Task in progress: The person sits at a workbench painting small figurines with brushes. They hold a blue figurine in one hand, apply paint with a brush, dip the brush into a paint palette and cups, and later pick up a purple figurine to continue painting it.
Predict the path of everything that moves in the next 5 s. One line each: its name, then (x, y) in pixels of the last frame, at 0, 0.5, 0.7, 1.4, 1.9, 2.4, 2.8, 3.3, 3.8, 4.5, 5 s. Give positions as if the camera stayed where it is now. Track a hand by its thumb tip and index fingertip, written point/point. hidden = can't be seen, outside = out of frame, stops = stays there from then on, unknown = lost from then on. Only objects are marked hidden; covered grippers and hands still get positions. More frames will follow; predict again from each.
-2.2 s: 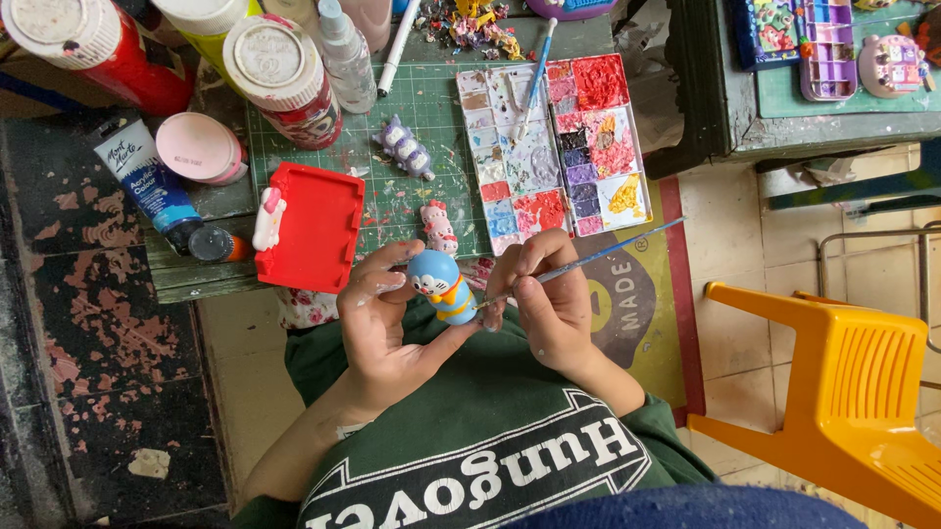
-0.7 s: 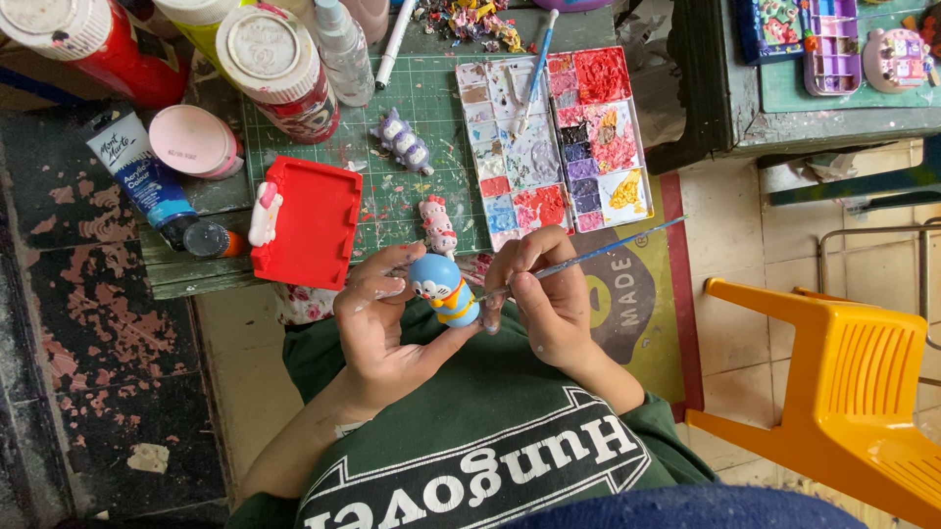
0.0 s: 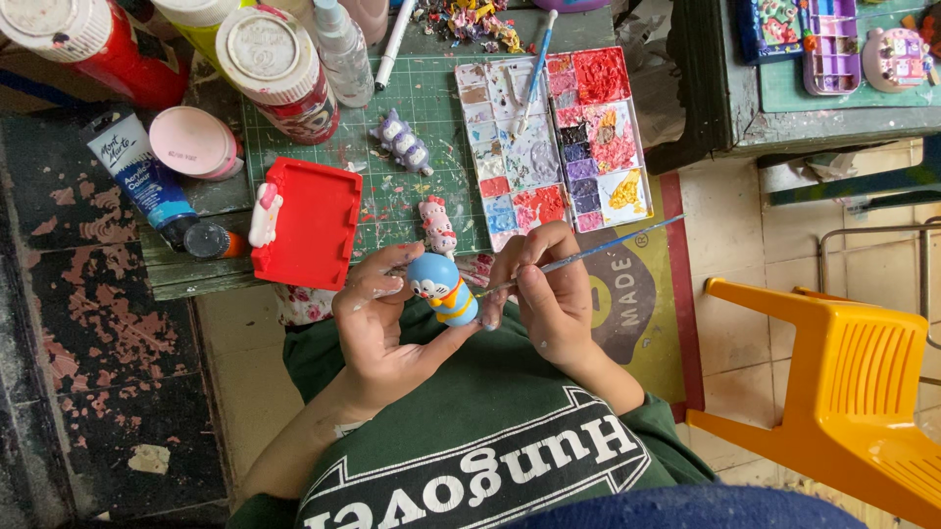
blue figurine with yellow stripes: (444, 289) (437, 274) (431, 260) (419, 240) (428, 252) (434, 257) stops
thin blue paintbrush: (582, 256) (602, 254) (593, 242) (577, 221) (559, 266) (565, 272) (569, 270) (567, 264) (573, 282) (573, 277) (573, 273)
left hand: (472, 324)/(396, 280) (464, 310)/(379, 245) (454, 283)/(384, 246) (441, 268)/(384, 221) (445, 275)/(404, 249) (442, 274)/(413, 257) (442, 276)/(415, 262) (443, 276)/(412, 270) stops
right hand: (527, 269)/(528, 258) (548, 242)/(544, 233) (533, 243)/(533, 238) (518, 227)/(518, 232) (480, 269)/(495, 260) (478, 270)/(496, 266) (483, 265)/(498, 261) (483, 264)/(498, 259) (478, 276)/(494, 274) (482, 272)/(497, 270) (485, 267)/(499, 265)

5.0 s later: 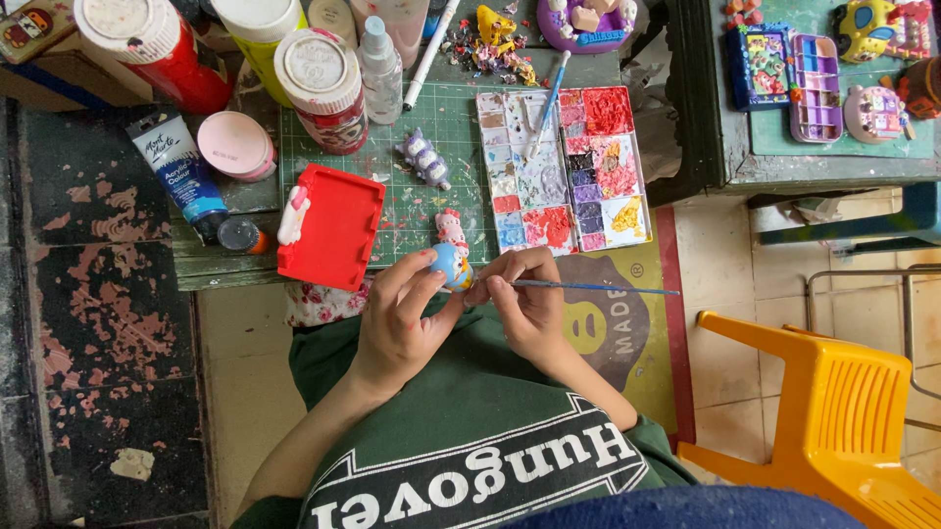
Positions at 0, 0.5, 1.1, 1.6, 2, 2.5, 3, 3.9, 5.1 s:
blue figurine with yellow stripes: (451, 266) (448, 264) (414, 245) (409, 235) (414, 232) (424, 242) (429, 251) (430, 255) (438, 250)
thin blue paintbrush: (579, 287) (573, 304) (555, 284) (552, 276) (558, 271) (570, 252) (565, 262) (557, 268) (572, 277)
left hand: (457, 286)/(436, 273) (457, 285)/(427, 262) (454, 275)/(364, 224) (443, 271)/(366, 233) (446, 267)/(374, 225) (453, 275)/(388, 234) (456, 291)/(392, 219) (454, 277)/(405, 231) (463, 289)/(406, 221)
right hand: (497, 277)/(510, 275) (490, 293)/(506, 292) (505, 261)/(507, 248) (503, 257)/(504, 246) (509, 252)/(511, 243) (523, 251)/(520, 251) (514, 257)/(513, 257) (506, 263)/(506, 259) (516, 269)/(524, 259)

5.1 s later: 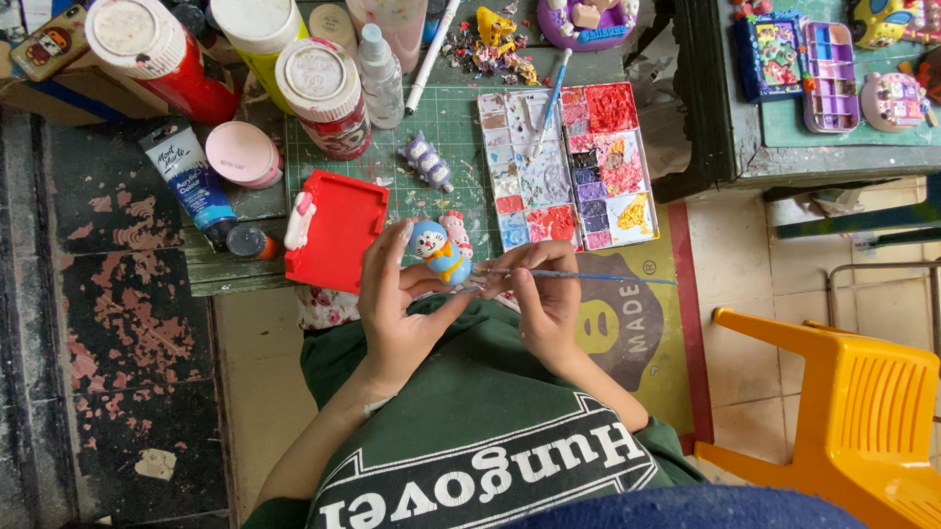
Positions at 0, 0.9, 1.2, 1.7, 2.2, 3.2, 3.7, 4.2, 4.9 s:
blue figurine with yellow stripes: (441, 253) (451, 287) (450, 290) (451, 292) stops
thin blue paintbrush: (576, 276) (586, 278) (597, 297) (594, 322) (594, 317) (596, 305) (589, 303) stops
left hand: (468, 291)/(409, 225) (481, 321)/(413, 253) (477, 316)/(415, 263) (469, 306)/(417, 274) (470, 306)/(417, 277) (471, 307)/(415, 277) stops
right hand: (519, 270)/(528, 260) (536, 278)/(545, 270) (527, 297)/(544, 289) (510, 310)/(529, 302) (513, 305)/(531, 293) (520, 300)/(538, 292) (513, 301)/(529, 295) (516, 296)/(530, 290) (518, 290)/(530, 284)

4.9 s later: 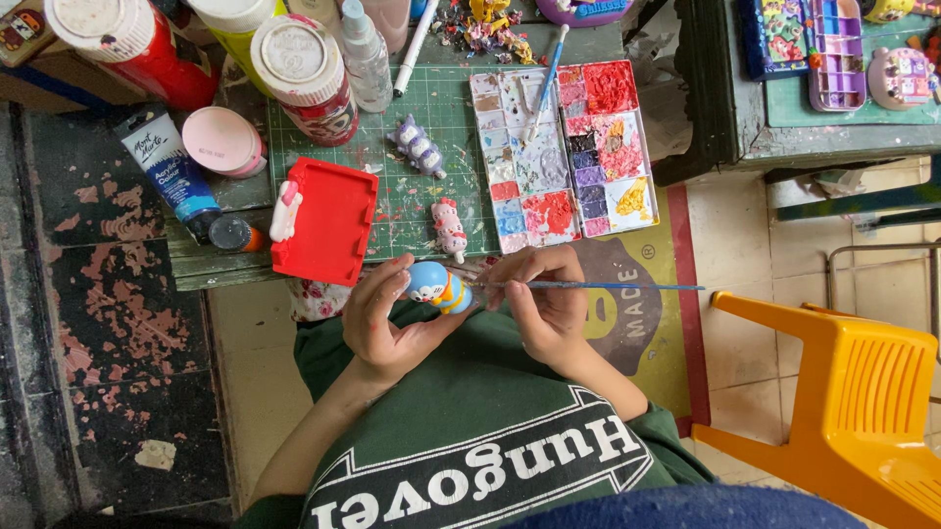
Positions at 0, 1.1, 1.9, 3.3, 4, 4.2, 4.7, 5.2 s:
thin blue paintbrush: (587, 285) (584, 301) (589, 290) (579, 307) (580, 301) (582, 293) (578, 305) (578, 304)
right hand: (512, 280)/(525, 274) (499, 296)/(515, 288) (508, 290)/(523, 281) (488, 292)/(501, 288) (494, 291)/(508, 285) (497, 282)/(511, 276) (488, 292)/(500, 289) (488, 290)/(500, 289)

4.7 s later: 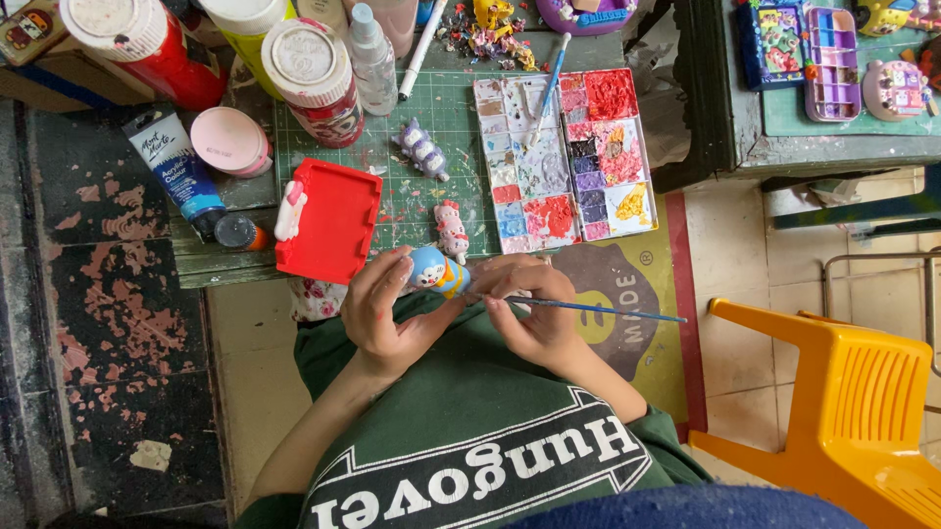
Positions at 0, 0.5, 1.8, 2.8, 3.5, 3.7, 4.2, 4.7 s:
blue figurine with yellow stripes: (440, 272) (440, 271) (413, 226) (156, 236) (192, 236) (223, 228) (332, 239) (413, 236)
thin blue paintbrush: (579, 307) (579, 306) (530, 296) (579, 266) (596, 270) (585, 267) (556, 266) (633, 242)
left hand: (459, 286)/(406, 263) (461, 286)/(404, 261) (431, 246)/(379, 209) (206, 251)/(65, 239) (233, 239)/(103, 242) (277, 247)/(130, 228) (365, 281)/(289, 209) (418, 275)/(407, 211)
right hand: (490, 293)/(503, 290) (491, 291)/(502, 290) (492, 246)/(484, 233) (534, 216)/(557, 202) (557, 217)/(559, 236) (547, 218)/(551, 235) (547, 216)/(548, 208) (581, 221)/(560, 222)

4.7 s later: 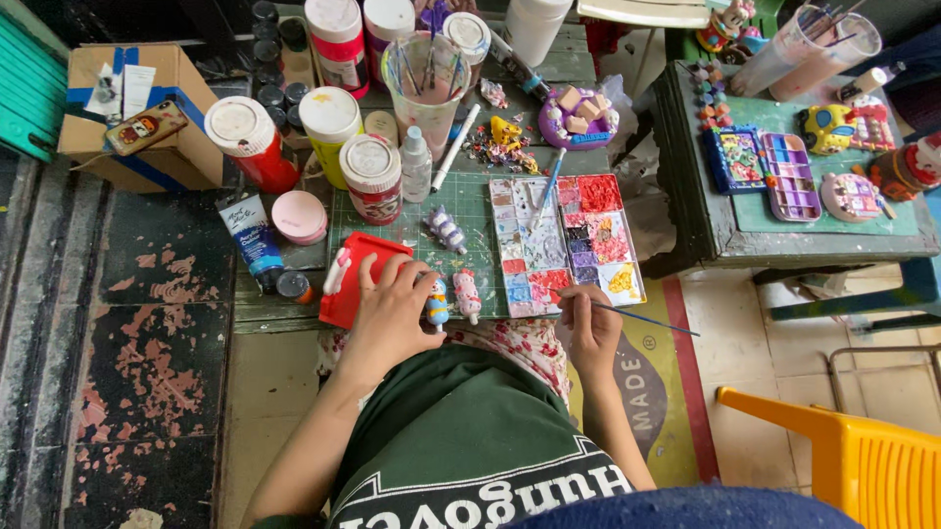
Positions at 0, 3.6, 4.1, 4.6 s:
thin blue paintbrush: (625, 313) (445, 73) hidden hidden
purple and white figurine: (445, 229) (459, 238) (440, 251) (414, 251)
left hand: (439, 335)/(433, 279) (471, 257)/(452, 190) (470, 280)/(415, 222) (445, 276)/(378, 220)
right hand: (580, 295)/(562, 295) (458, 51)/(467, 47) unknown

